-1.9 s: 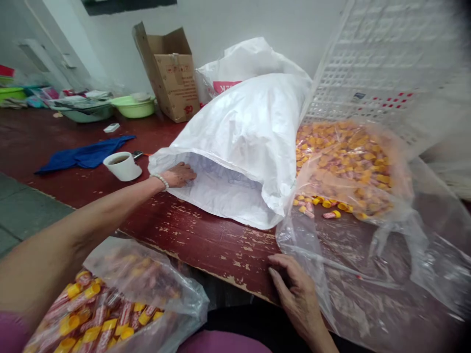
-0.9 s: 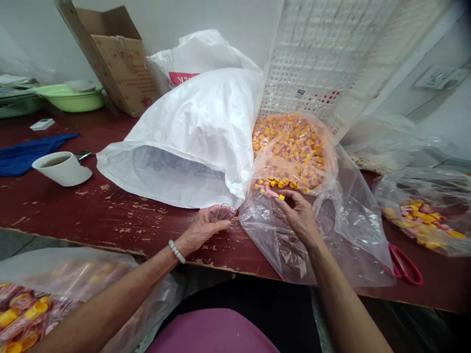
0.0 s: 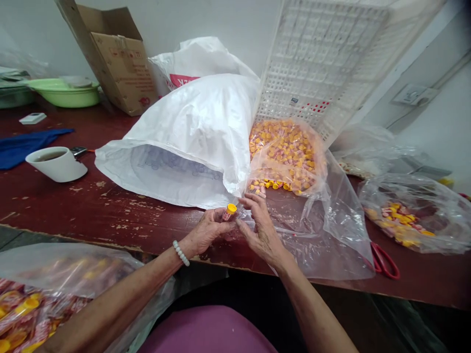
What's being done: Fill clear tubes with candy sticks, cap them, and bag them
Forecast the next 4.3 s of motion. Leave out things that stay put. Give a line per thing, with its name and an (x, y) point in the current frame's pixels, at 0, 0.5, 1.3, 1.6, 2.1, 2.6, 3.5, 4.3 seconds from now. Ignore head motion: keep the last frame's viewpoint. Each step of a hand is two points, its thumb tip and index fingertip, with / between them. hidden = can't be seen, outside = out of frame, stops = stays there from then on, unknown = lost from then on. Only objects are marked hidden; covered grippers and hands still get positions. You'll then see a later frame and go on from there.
bunch of clear tubes: (223, 216) (215, 224) (219, 215) (224, 219) (231, 224) (226, 215) (228, 222) (228, 234)
yellow-capped candy stick: (230, 212) (221, 212) (220, 207) (228, 211) (234, 214) (229, 206) (233, 215) (223, 222)
yellow-capped candy stick: hidden hidden (256, 190) (264, 193) (242, 218) (236, 214) (239, 221) hidden
left hand: (241, 226)/(238, 221) (230, 216)/(234, 216) (231, 216)/(231, 211) (241, 224)/(238, 217) (247, 227)/(243, 225) (240, 218)/(239, 217) (245, 227)/(242, 223) (240, 237)/(240, 226)
right hand: (240, 223)/(234, 204) (242, 221)/(237, 208) (257, 192)/(256, 189) (260, 197)/(261, 194) (230, 244)/(242, 211) (231, 234)/(234, 214) (258, 197)/(260, 190) (222, 246)/(220, 217)

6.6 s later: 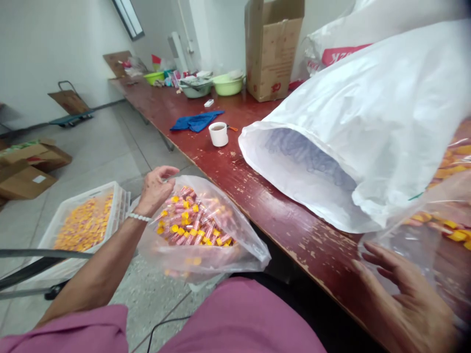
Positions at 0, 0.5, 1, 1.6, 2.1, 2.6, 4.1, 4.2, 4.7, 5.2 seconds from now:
bunch of clear tubes: hidden hidden hidden (309, 177) (290, 174) (283, 173) (334, 222) (333, 224) (332, 225) (342, 226)
left hand: (173, 181)/(177, 173) (282, 147)/(281, 141) (292, 145)/(284, 139) (301, 187)/(316, 168) (286, 184)/(295, 168) (286, 184)/(290, 165) (355, 250)/(347, 218) (355, 251)/(345, 219) (350, 251)/(341, 225) (364, 247)/(354, 226)
right hand: (356, 265)/(363, 245) (393, 272)/(389, 265) (390, 267)/(385, 259) (387, 268)/(381, 258) (387, 267)/(381, 255) (295, 230)/(294, 213) (350, 240)/(365, 231) (350, 241)/(363, 232) (359, 243)/(370, 231) (379, 244)/(390, 232)

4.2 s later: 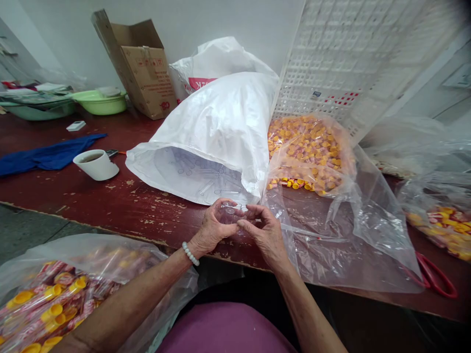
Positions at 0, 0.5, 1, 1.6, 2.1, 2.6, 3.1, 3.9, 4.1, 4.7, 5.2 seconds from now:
bunch of clear tubes: (228, 214) (228, 215) (234, 212) (232, 210) (241, 215) (242, 220) (240, 221) (241, 220) (246, 225) (239, 226) (242, 222)
yellow-capped candy stick: hidden hidden hidden (287, 185) (261, 216) (258, 215) (260, 216) (258, 217) (259, 217) (98, 304) hidden
left hand: (243, 226)/(234, 206) (242, 228)/(234, 211) (247, 220)/(241, 207) (246, 217)/(242, 206) (254, 224)/(248, 212) (252, 227)/(254, 218) (247, 227)/(254, 218) (250, 225)/(256, 216) (251, 227)/(255, 219) (249, 227)/(250, 221) (251, 227)/(251, 219)
right hand: (239, 221)/(246, 209) (246, 219)/(249, 206) (253, 213)/(257, 202) (288, 187)/(286, 186) (270, 220)/(260, 213) (250, 239)/(262, 203) (247, 240)/(269, 202) (247, 235)/(260, 204) (250, 236)/(260, 210) outside/(72, 279) (282, 184)/(279, 185)

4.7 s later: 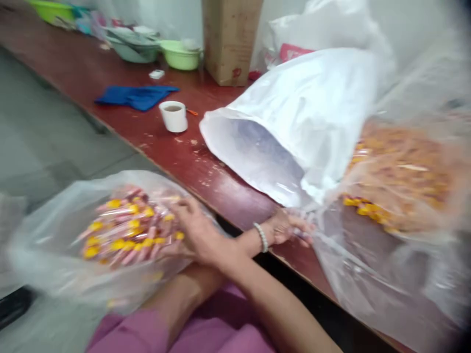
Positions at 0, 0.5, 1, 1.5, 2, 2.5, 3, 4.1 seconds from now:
bunch of clear tubes: (298, 226) (301, 222) (302, 221) (309, 229) (313, 235) (306, 226) (310, 236) (314, 241)
yellow-capped candy stick: hidden hidden (328, 200) (378, 236) (323, 237) (317, 230) (322, 240) (306, 229)
left hand: (312, 232)/(313, 225) (314, 232)/(312, 223) (315, 232)/(312, 221) (324, 249)/(317, 230) (322, 253)/(325, 241) (323, 245)/(319, 230) (317, 252)/(319, 239) (315, 253)/(318, 239)
right hand: (154, 258)/(163, 208) (356, 202)/(349, 200) (330, 202)/(330, 196) (377, 236)/(373, 229) (305, 259)/(324, 234) (327, 236)/(340, 220) (364, 207)/(364, 205) (306, 252)/(316, 232)

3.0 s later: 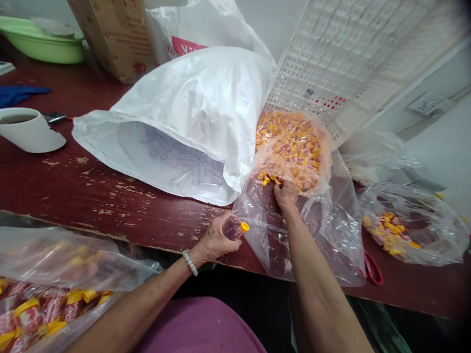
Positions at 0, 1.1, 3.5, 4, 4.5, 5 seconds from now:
bunch of clear tubes: (232, 228) (232, 233) (248, 240) (123, 241) outside (159, 242)
yellow-capped candy stick: (241, 228) (228, 223) hidden hidden hidden hidden
left hand: (239, 241)/(240, 228) (239, 243)/(240, 228) (255, 249)/(261, 235) (90, 250)/(121, 220) outside (178, 239)/(180, 234)
right hand: (276, 183)/(277, 181) (219, 251)/(228, 225) (263, 216)/(248, 223) (155, 219)/(155, 229) unknown

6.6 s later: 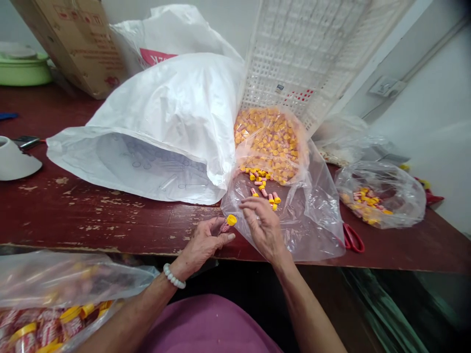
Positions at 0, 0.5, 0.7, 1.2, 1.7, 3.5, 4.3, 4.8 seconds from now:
bunch of clear tubes: (221, 230) (219, 230) (219, 231) (226, 234) (224, 239) hidden hidden hidden
yellow-capped candy stick: (229, 223) (223, 222) (224, 223) (235, 225) (225, 234) hidden hidden hidden
yellow-capped candy stick: (273, 206) (269, 203) (270, 209) (242, 225) (232, 235) hidden hidden hidden
left hand: (238, 234)/(234, 230) (235, 228)/(233, 226) (236, 233)/(234, 228) (244, 242)/(238, 242) (240, 250)/(235, 246) unknown
right hand: (243, 214)/(237, 210) (268, 205)/(265, 202) (269, 206)/(267, 206) (233, 229)/(233, 216) (242, 248)/(226, 231) (198, 189)/(195, 177) (198, 201)/(199, 189) (195, 215)/(194, 196)

